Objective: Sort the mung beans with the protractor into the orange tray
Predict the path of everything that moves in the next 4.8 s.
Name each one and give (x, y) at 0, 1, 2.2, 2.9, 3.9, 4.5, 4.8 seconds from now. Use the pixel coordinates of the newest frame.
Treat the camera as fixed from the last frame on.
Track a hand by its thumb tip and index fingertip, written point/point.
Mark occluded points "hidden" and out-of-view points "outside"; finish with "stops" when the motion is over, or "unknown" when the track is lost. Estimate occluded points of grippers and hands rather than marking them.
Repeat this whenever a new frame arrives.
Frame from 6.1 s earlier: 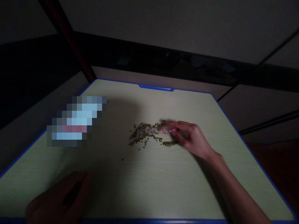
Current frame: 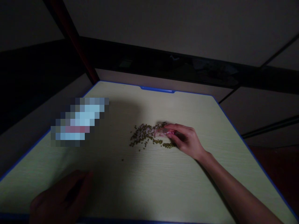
left hand: (88, 182)/(85, 176) (88, 184)/(85, 177) (90, 180)/(87, 176) (89, 181)/(86, 178) (90, 180)/(87, 177) (90, 178)/(89, 176) (93, 176)/(90, 170)

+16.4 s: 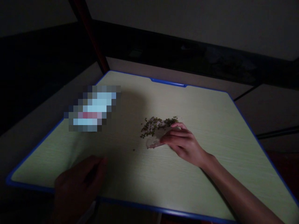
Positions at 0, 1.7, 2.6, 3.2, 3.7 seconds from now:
clear pink protractor: (156, 142) (165, 174) (136, 181) (173, 171) (188, 167)
right hand: (167, 141)/(159, 147) (172, 164)/(170, 179) (144, 167)/(134, 185) (178, 167)/(176, 183) (190, 161)/(187, 173)

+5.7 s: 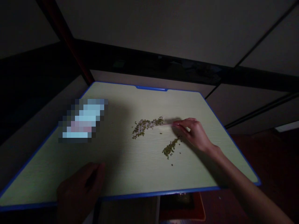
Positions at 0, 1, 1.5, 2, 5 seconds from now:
clear pink protractor: (171, 124) (183, 133) (180, 147) (178, 148) (177, 164)
orange tray: (182, 207) (182, 207) (182, 207) (182, 207) (192, 201)
small pile of green mung beans: (171, 148) (171, 148) (172, 154) (171, 156) (180, 174)
right hand: (177, 126)/(170, 127) (195, 141)/(183, 137) (192, 153)/(183, 145) (188, 153)/(181, 145) (190, 167)/(174, 169)

